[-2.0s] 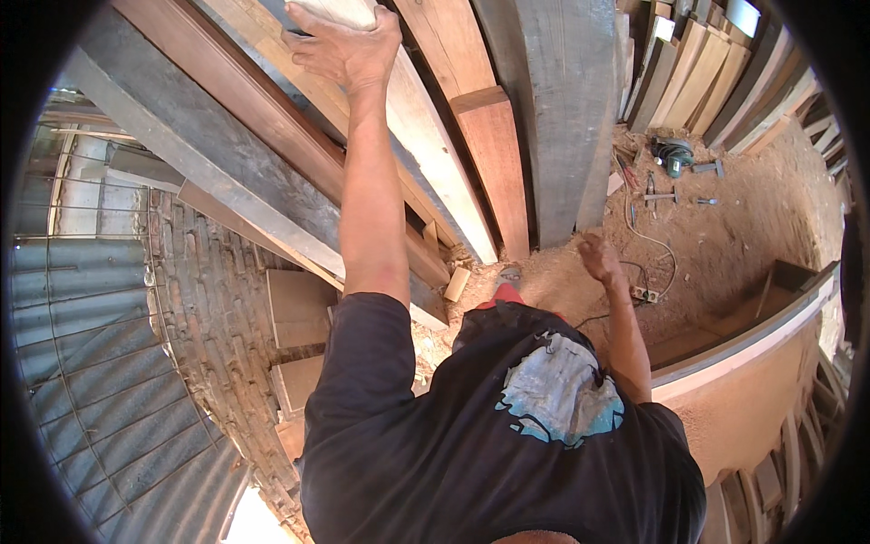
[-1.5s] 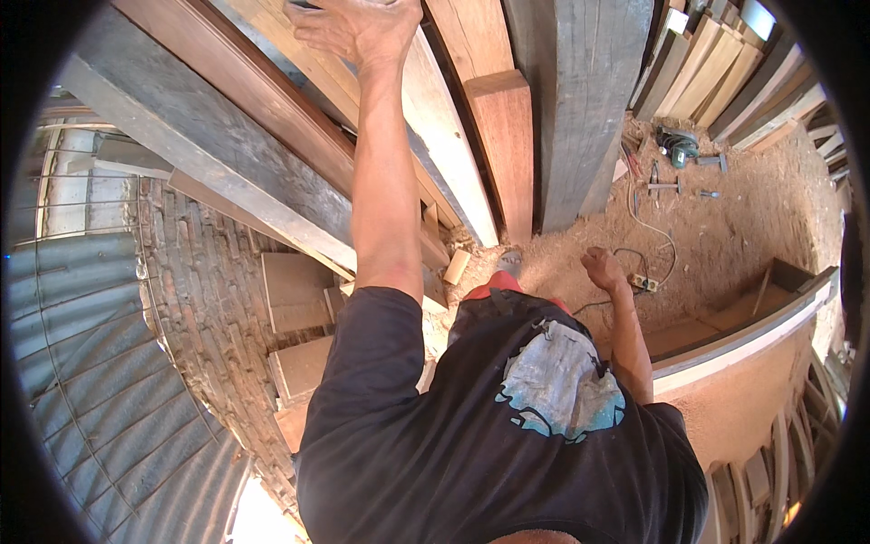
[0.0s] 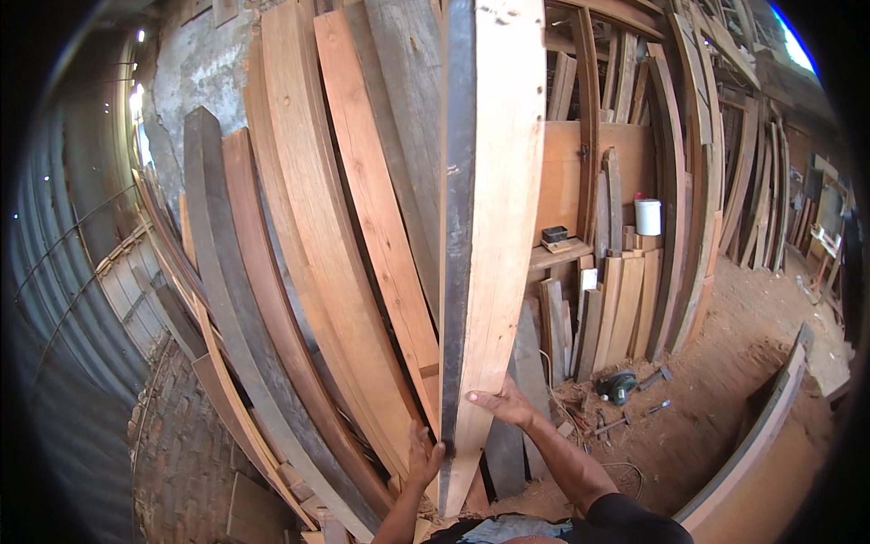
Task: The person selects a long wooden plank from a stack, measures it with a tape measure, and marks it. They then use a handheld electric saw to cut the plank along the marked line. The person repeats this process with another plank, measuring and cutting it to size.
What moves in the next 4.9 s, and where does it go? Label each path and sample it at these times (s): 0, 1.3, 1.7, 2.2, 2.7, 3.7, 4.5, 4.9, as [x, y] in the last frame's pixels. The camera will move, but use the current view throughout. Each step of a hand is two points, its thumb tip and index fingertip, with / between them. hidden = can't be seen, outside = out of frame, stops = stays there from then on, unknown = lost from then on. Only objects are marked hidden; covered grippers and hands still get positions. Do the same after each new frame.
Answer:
long pale wooden plank with a dark edge: [487, 258] [656, 363] [673, 378] [627, 445] [575, 500] [458, 536] [461, 531] [447, 470]
left hand: [441, 444]/[412, 423] [546, 462]/[534, 460] [571, 469]/[555, 468] [521, 497]/[517, 504] [511, 521]/[484, 526] [568, 497]/[553, 491] outside [410, 483]/[410, 457]
right hand: [471, 396]/[469, 371] [664, 384]/[645, 380] [679, 396]/[663, 397] [660, 432]/[640, 442] [630, 467]/[614, 481] [510, 507]/[509, 508] [517, 512]/[523, 507] [561, 459]/[565, 444]

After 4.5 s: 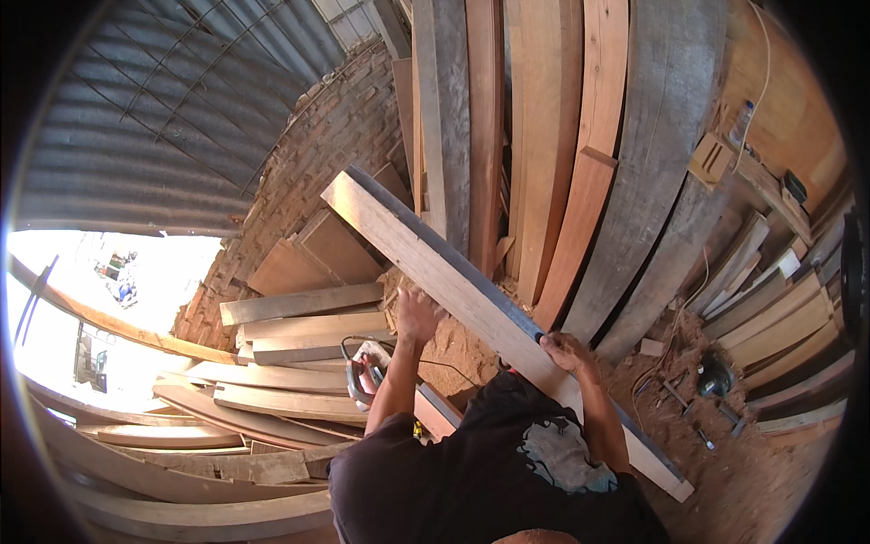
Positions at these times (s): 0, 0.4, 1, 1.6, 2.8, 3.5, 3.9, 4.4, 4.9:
long pale wooden plank with a dark edge: [496, 320] [528, 246] [645, 169] [703, 192] [730, 292] [655, 214] [558, 137] [561, 117] [631, 84]
yellow and black tape measure: [417, 428] hidden hidden hidden [416, 443] [672, 515] [669, 149] [651, 139] hidden
left hand: [403, 286]/[430, 282] [472, 210]/[501, 199] [600, 102]/[621, 95] [625, 41]/[643, 18] [640, 34]/outside [541, 91]/[602, 45] [497, 118]/[603, 80] [530, 125]/[608, 111] [610, 129]/[636, 114]
right hand: [538, 344]/[550, 350] [610, 340]/[627, 337] [694, 398]/[703, 410] [522, 464]/[514, 474] [425, 436]/[410, 442] [688, 499]/[730, 475] [614, 127]/[684, 99] [623, 141]/[670, 105] unknown

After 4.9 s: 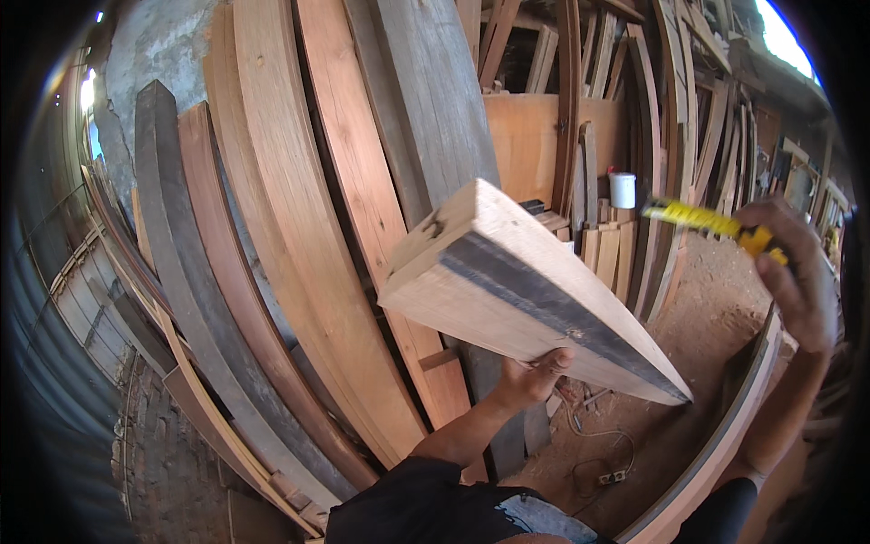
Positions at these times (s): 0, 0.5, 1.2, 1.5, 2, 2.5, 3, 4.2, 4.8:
long pale wooden plank with a dark edge: [544, 306] [652, 286] [654, 324] [634, 340] [641, 363] [614, 369] [611, 353] [544, 444] [538, 474]
yellow and black tape measure: [764, 245] [784, 94] [775, 129] [828, 177] hidden hidden [666, 444] [546, 479] [582, 484]
left hand: [567, 355]/[560, 325] [665, 362]/[664, 346] [658, 391]/[663, 369] [654, 406]/[655, 396] [657, 421]/[663, 404] [640, 433]/[645, 416] [619, 387]/[588, 331] [282, 458]/[297, 406] [292, 517]/[301, 481]
right hand: [752, 262]/[743, 225] [766, 165]/[733, 83] [741, 177]/[681, 43] [785, 261]/[747, 87] unknown

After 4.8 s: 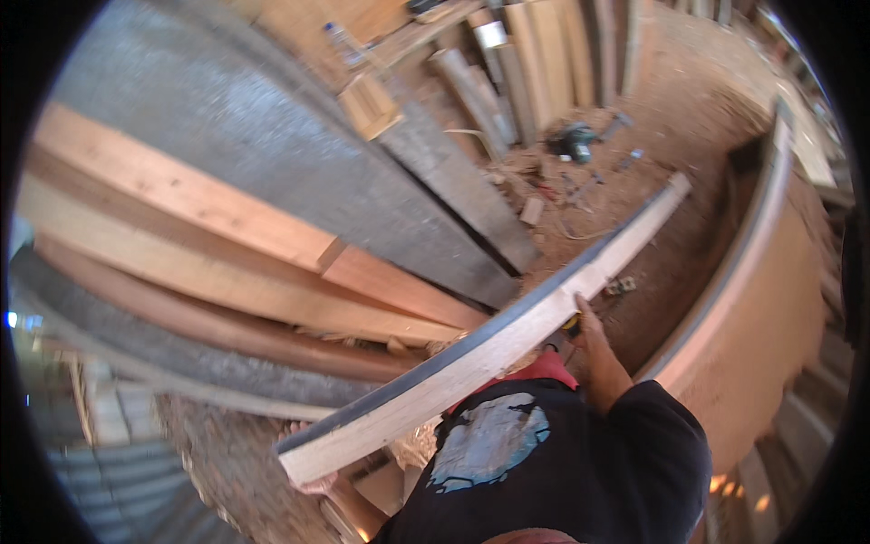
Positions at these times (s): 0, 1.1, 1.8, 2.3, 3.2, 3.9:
long pale wooden plank with a dark edge: [503, 340] [560, 311] [531, 288] [572, 316] [588, 331] [710, 337]
yellow and black tape measure: [572, 324] [596, 311] [568, 344] [609, 369] [589, 450] outside
left hand: [288, 477]/[282, 438] [355, 457]/[364, 452] [407, 350]/[431, 335] [478, 357]/[517, 351] [519, 357]/[572, 341] [677, 295]/[736, 352]
right hand: [578, 295]/[561, 300] [596, 285]/[589, 294] [578, 324]/[569, 317] [627, 353]/[624, 338] [576, 457]/[592, 426] outside/[705, 537]

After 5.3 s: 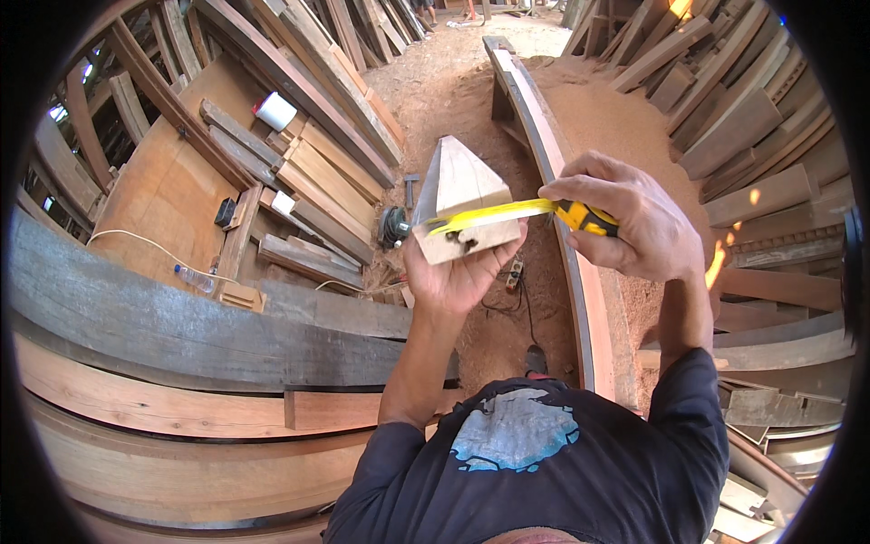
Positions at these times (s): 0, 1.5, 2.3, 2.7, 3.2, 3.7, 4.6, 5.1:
long pale wooden plank with a dark edge: [459, 190] [433, 280] [475, 277] [479, 299] [477, 301] [484, 334] [477, 317] [449, 263]
left hand: [417, 211]/[479, 182] [391, 377]/[417, 370] [488, 419]/[473, 425] [450, 370]/[444, 380] [469, 326]/[465, 340] [493, 407]/[480, 426] [525, 421]/[491, 430] [502, 399]/[474, 397]
right hand: [578, 238]/[556, 185] [516, 313]/[517, 316] [480, 255]/[485, 272] [478, 257]/[474, 279] [481, 327]/[484, 342] [491, 264]/[492, 280] [473, 233]/[467, 255] [445, 173]/[433, 192]

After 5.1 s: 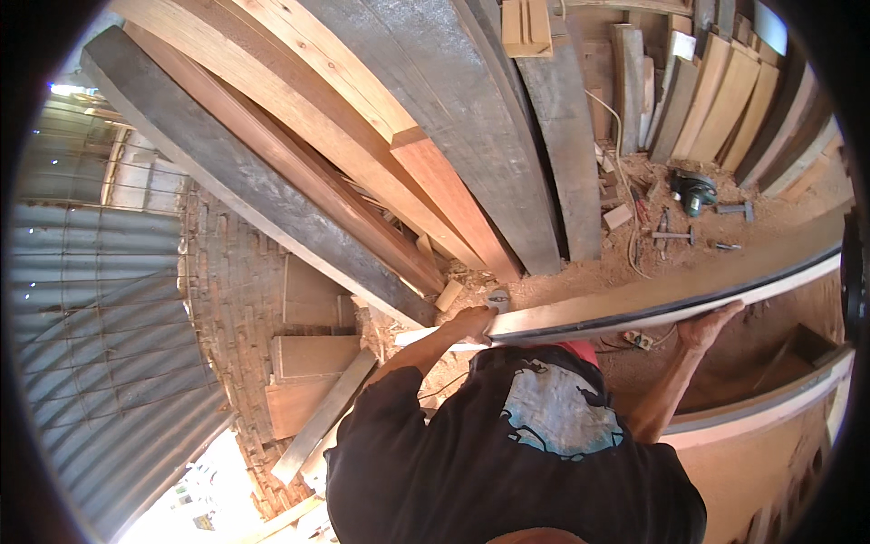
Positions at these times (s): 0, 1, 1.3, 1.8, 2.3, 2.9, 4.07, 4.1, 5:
long pale wooden plank with a dark edge: [632, 302] [520, 181] [377, 147] [280, 130] [244, 136] [297, 103] stops
left hand: [487, 345]/[492, 314] [451, 287]/[440, 265] [349, 254]/[353, 214] [304, 225]/[331, 200] [278, 217]/[309, 191] [332, 160]/[326, 153] [508, 301]/[504, 296] [512, 297]/[509, 293] [498, 302]/[504, 294]
right hand: [741, 305]/[724, 275] [466, 239]/[505, 170] [328, 235]/[352, 204] [303, 238]/[329, 202] [282, 233]/[307, 193] [359, 235]/[373, 213] [614, 428]/[611, 431] [609, 432]/[607, 435] [483, 443]/[480, 448]

